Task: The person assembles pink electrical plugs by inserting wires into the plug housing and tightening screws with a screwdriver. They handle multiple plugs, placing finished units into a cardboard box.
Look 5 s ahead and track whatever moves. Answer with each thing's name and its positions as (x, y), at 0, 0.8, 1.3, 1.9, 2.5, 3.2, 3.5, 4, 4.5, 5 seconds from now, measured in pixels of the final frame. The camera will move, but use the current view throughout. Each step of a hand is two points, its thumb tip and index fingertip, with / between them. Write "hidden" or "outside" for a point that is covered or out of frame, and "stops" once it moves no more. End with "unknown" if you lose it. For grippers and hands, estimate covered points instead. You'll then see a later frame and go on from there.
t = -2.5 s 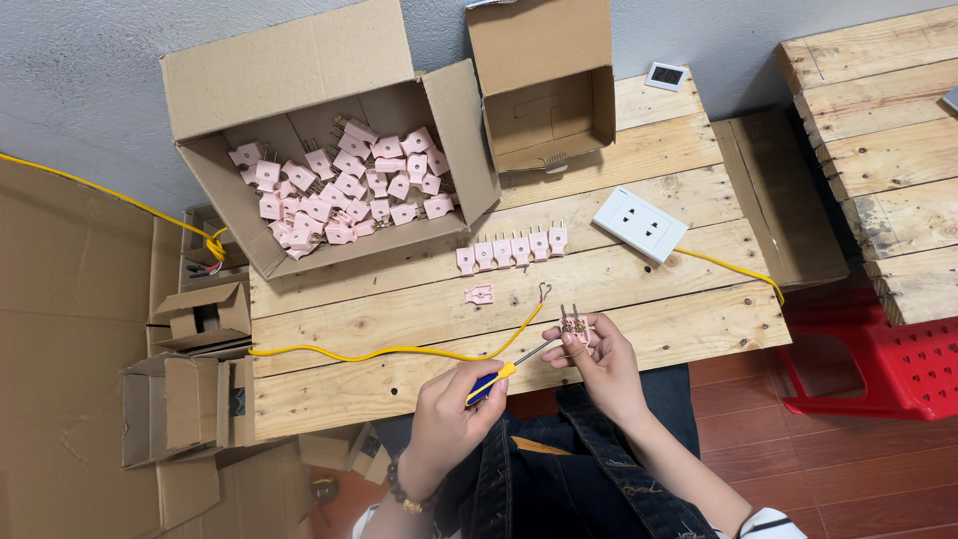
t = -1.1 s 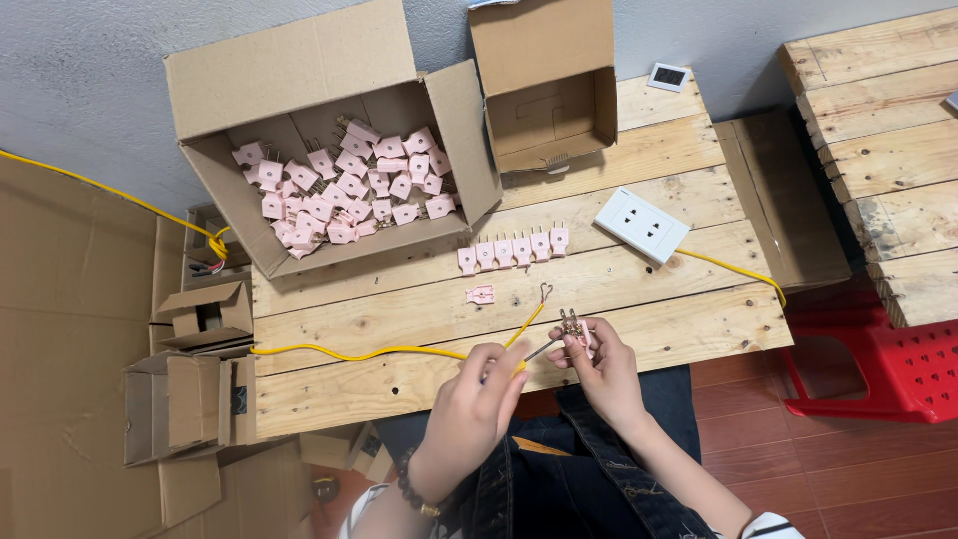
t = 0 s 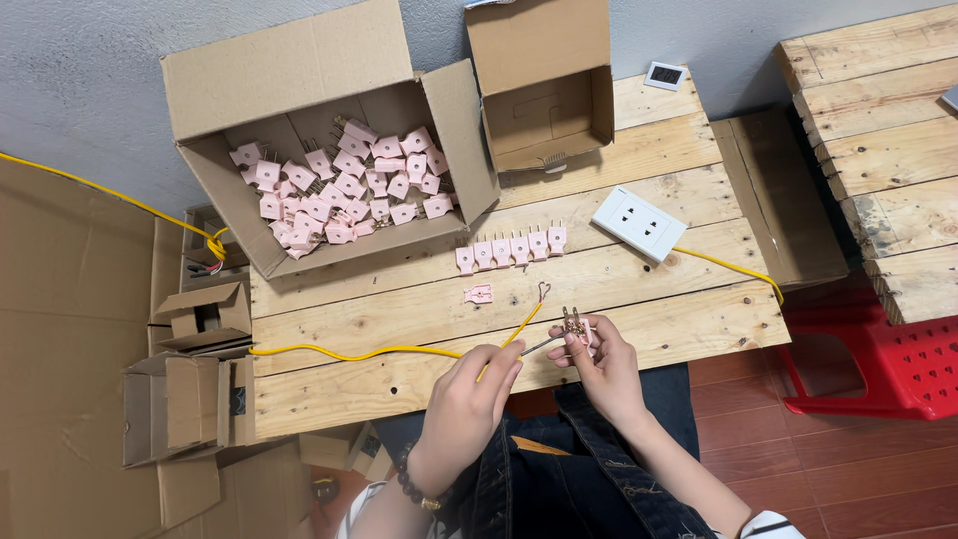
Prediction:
yellow and blue screwdriver: (515, 358) (401, 299) (421, 301) stops
pink plug cover half: (477, 293) (477, 293) (477, 297) (481, 307) (489, 313) (557, 348) (565, 338) hidden hidden hidden
left hand: (514, 366)/(519, 346) (409, 311)/(398, 291) (480, 309)/(481, 292) (485, 305)/(477, 300) (497, 328)/(492, 298) (566, 362)/(568, 331) (568, 362)/(572, 331) (515, 284)/(517, 277) (523, 283)/(521, 279) (520, 289)/(518, 285)
right hand: (568, 335)/(565, 328) (582, 325)/(556, 314) (588, 324)/(558, 312) (590, 325)/(561, 312) (588, 326)/(563, 312) (580, 338)/(561, 319) (560, 349)/(555, 319) (589, 336)/(575, 323) (585, 340)/(571, 328) (575, 344)/(567, 347)

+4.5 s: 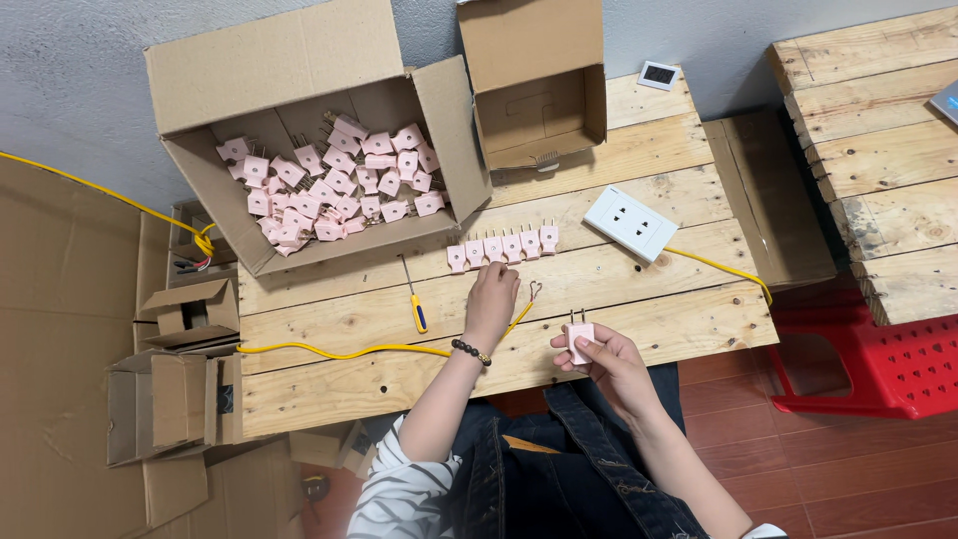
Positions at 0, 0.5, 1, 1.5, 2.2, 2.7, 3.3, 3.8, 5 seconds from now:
pink plug with metal prongs: (579, 341) (570, 342) (566, 331) (556, 331) (548, 336) (519, 322) (527, 325) (532, 330) (544, 336)
left hand: (516, 282)/(514, 278) (513, 288)/(511, 284) (554, 343)/(554, 332) (556, 342)/(547, 338) (553, 340)/(543, 320) (527, 330)/(520, 315) (535, 332)/(529, 318) (540, 333)/(537, 321) (533, 328)/(545, 331)
right hand: (578, 339)/(563, 327) (567, 343)/(559, 346) (557, 346)/(559, 330) (549, 348)/(553, 327) (541, 358)/(542, 329) (599, 280)/(601, 267) (594, 267)/(597, 269) (566, 308)/(562, 310) (545, 345)/(545, 332)

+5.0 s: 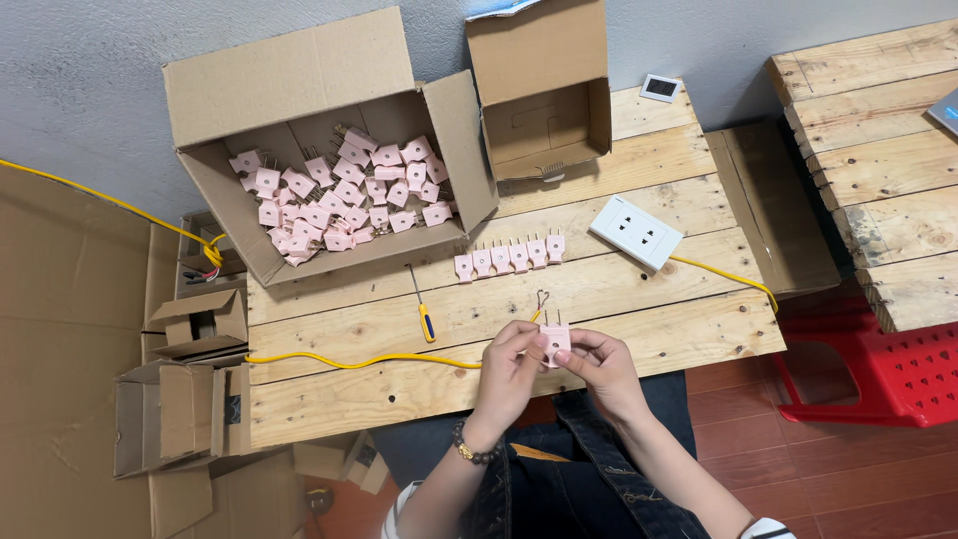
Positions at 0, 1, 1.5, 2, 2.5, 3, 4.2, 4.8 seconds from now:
yellow and blue screwdriver: (422, 308) (460, 345) (513, 380) (517, 375) (517, 375) stops
pink plug with metal prongs: (555, 343) (579, 328) (587, 326) stops
left hand: (545, 335)/(556, 338) (470, 351)/(454, 349) (513, 395)/(504, 377) (511, 389)/(511, 385) (511, 387)/(516, 384) (515, 390)/(507, 365) (513, 381)/(517, 372) (510, 381)/(514, 375)
right hand: (556, 352)/(555, 340) (575, 343)/(572, 322) (580, 341)/(581, 324) (577, 345)/(585, 330) (570, 347)/(590, 338) stops

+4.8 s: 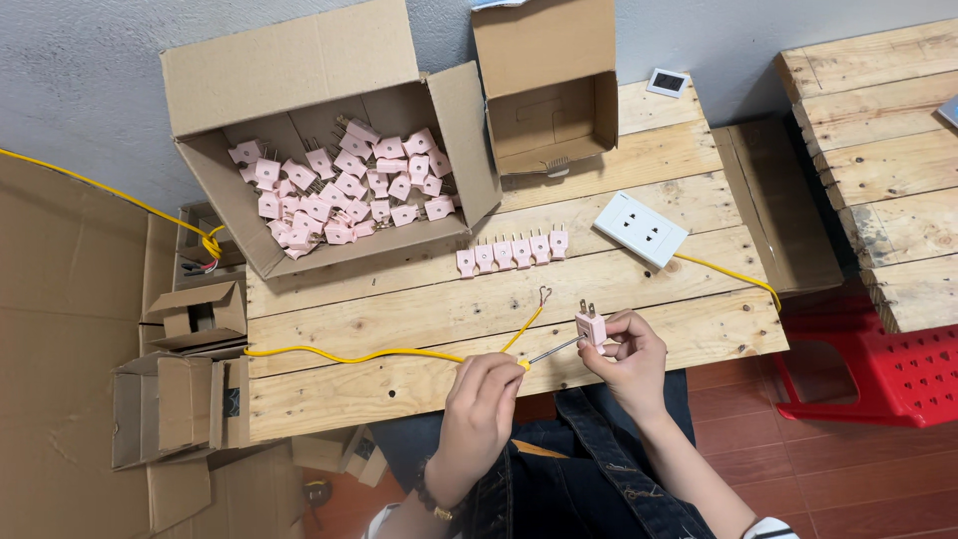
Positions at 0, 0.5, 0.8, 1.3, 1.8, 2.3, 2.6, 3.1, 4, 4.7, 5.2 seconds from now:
yellow and blue screwdriver: (525, 364) (525, 366) (526, 367) (527, 365) (528, 367) (530, 361) (528, 364) (534, 363) (532, 375) (517, 359) (521, 385)
pink plug with metal prongs: (591, 329) (589, 330) (590, 328) (593, 328) (593, 328) (592, 330) (593, 329) (599, 329) (614, 338) (592, 230) (505, 129)
left hand: (515, 377)/(520, 371) (514, 376)/(503, 370) (512, 377)/(504, 351) (527, 380)/(515, 373) (515, 376)/(511, 354) (519, 377)/(528, 368) (520, 380)/(523, 373) (520, 379)/(536, 354) (529, 378)/(537, 361) (516, 370)/(520, 349) (522, 391)/(525, 375)
right hand: (581, 343)/(600, 335) (579, 343)/(597, 335) (581, 343)/(599, 333) (582, 340)/(602, 332) (584, 341)/(603, 331) (583, 341)/(601, 333) (584, 341)/(601, 333) (589, 341)/(607, 333) (603, 343)/(627, 340) (591, 241)/(600, 231) (507, 142)/(509, 141)

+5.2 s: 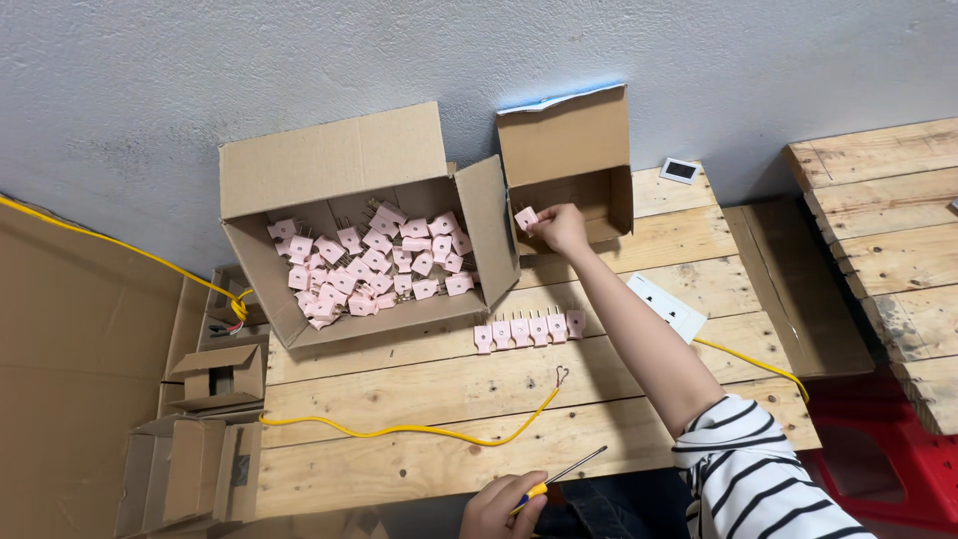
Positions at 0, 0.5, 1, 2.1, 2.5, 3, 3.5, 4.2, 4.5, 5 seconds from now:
yellow and blue screwdriver: (540, 488) (539, 489) (548, 486) (533, 467) (540, 465) (553, 455) (553, 435) (554, 430) (563, 443) (571, 456)
pink plug with metal prongs: (576, 322) (576, 322) (576, 322) (610, 386) (618, 394) (611, 397) (618, 392) (630, 398) stops
left hand: (541, 496)/(545, 476) (542, 497)/(544, 478) (548, 495)/(552, 475) (538, 482)/(530, 470) (542, 479)/(535, 464) (553, 469)/(548, 459) (541, 459)/(556, 442) (542, 441)/(552, 425) (560, 463)/(554, 430) (569, 476)/(563, 452)
right hand: (529, 227)/(531, 226) (531, 235)/(531, 225) (561, 268)/(558, 263) (623, 400)/(616, 359) (618, 410)/(606, 382) (632, 405)/(613, 384) (622, 412)/(623, 379) (629, 420)/(636, 386) (650, 408)/(632, 387) (649, 412)/(630, 390)

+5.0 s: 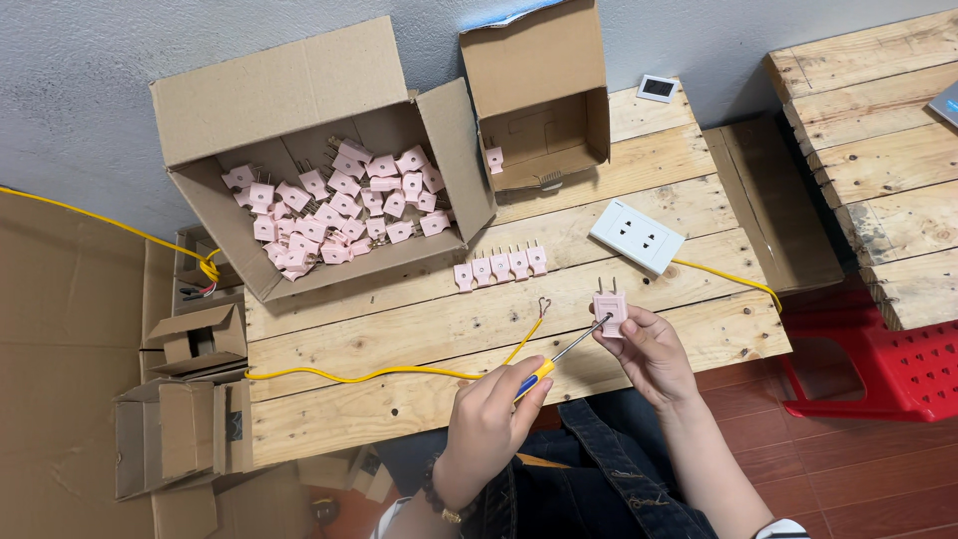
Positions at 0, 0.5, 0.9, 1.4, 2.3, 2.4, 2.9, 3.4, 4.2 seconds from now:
yellow and blue screwdriver: (548, 365) (536, 352) (542, 347) (540, 329) (541, 326) (540, 326) (539, 325) stops
pink plug with metal prongs: (609, 313) (606, 310) (609, 313) (611, 304) (603, 300) (601, 301) (598, 301) (588, 304) (589, 301)
left hand: (547, 384)/(539, 363) (531, 366)/(540, 353) (529, 345)/(538, 344) (535, 343)/(534, 311) (529, 318)/(540, 329) (529, 319)/(541, 321) (534, 331)/(541, 316) (515, 313)/(524, 322) (528, 320)/(531, 320)
right hand: (624, 325)/(605, 307) (609, 329)/(612, 306) (609, 330)/(619, 309) (609, 320)/(620, 300) (601, 311)/(611, 295) (599, 312)/(609, 297) (592, 312)/(602, 296) (584, 317)/(595, 301) (584, 313)/(594, 297)

